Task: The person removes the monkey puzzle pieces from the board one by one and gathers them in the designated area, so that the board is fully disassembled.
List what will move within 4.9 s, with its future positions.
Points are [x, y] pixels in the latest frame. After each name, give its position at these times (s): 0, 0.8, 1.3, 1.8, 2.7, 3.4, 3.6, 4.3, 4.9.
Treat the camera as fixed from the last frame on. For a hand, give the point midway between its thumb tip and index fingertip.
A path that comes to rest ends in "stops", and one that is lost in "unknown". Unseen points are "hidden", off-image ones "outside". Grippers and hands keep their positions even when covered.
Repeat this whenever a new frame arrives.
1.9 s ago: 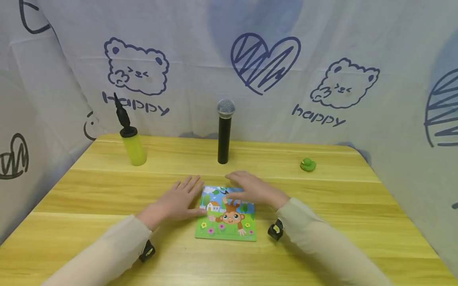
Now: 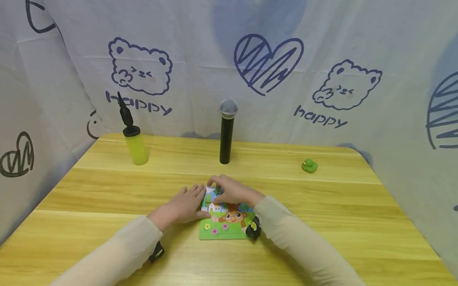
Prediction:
puzzle piece with cloud and leaves: [214, 194] [240, 184] [278, 188] [277, 189] hidden [276, 189] stops
puzzle piece with monkey tail: [230, 196] [230, 196] [230, 196] [230, 196] [230, 196] [227, 196] [228, 196] [228, 194] [239, 193]
right hand: [210, 191] [239, 175] [274, 178] [272, 180] [240, 183] [221, 195] [220, 196] [222, 193] [239, 184]

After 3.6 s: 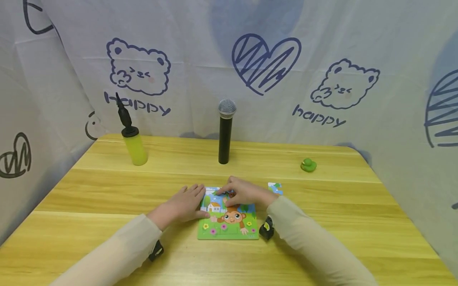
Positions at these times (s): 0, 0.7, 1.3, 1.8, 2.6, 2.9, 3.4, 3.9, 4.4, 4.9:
puzzle piece with monkey tail: [226, 195] [227, 193] [238, 193] [285, 188] [307, 190] stops
right hand: [219, 196] [221, 192] [237, 183] [280, 179] [300, 182] [299, 182] [284, 177] [254, 189] [237, 201] [237, 201]

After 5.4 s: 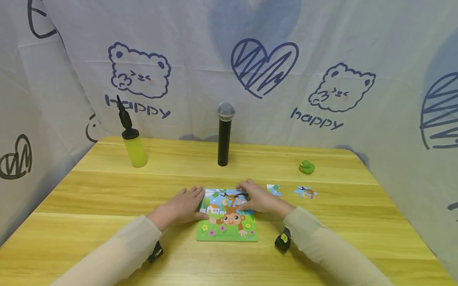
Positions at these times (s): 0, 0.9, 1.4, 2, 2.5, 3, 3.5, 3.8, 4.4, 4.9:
puzzle piece with branch and sky: [243, 197] [257, 187] [310, 184] [336, 193] stops
right hand: [234, 197] [257, 180] [306, 173] [329, 183] [330, 184] [326, 177] [288, 173] [255, 182] [216, 206] [213, 210]

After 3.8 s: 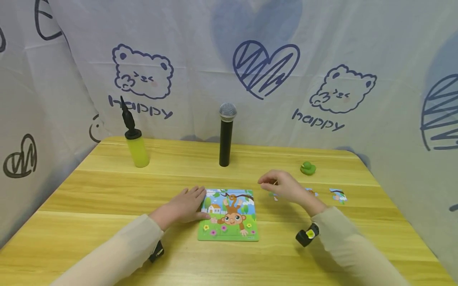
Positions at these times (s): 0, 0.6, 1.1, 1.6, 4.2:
puzzle piece with house: [213, 212] [213, 212] [213, 211] [213, 211] [282, 218]
right hand: [257, 182] [217, 205] [215, 210] [215, 210] [278, 207]

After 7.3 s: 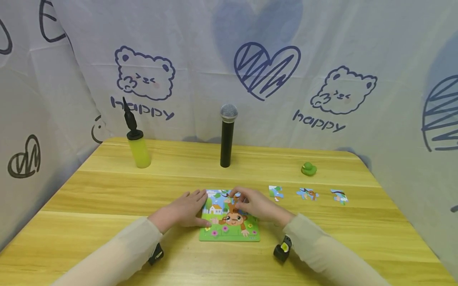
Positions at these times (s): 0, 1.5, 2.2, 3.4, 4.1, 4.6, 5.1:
puzzle piece with monkey face: [232, 211] [317, 219] stops
right hand: [230, 199] [314, 209] [312, 205] [245, 209] [237, 211] stops

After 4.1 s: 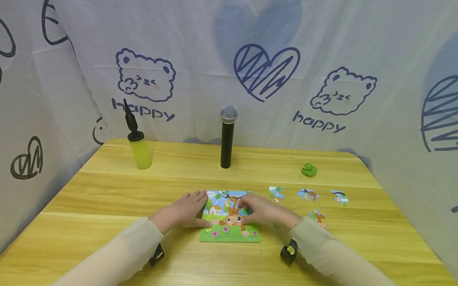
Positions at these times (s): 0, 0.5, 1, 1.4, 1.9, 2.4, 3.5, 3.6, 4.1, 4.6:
puzzle piece with monkey ear and tree: [246, 214] [246, 213] [246, 212] [248, 211] [268, 208] [312, 209] [352, 221] [352, 221] [347, 220] [347, 220]
right hand: [237, 212] [238, 211] [238, 210] [242, 204] [270, 199] [311, 199] [344, 210] [344, 210] [334, 200] [292, 189]

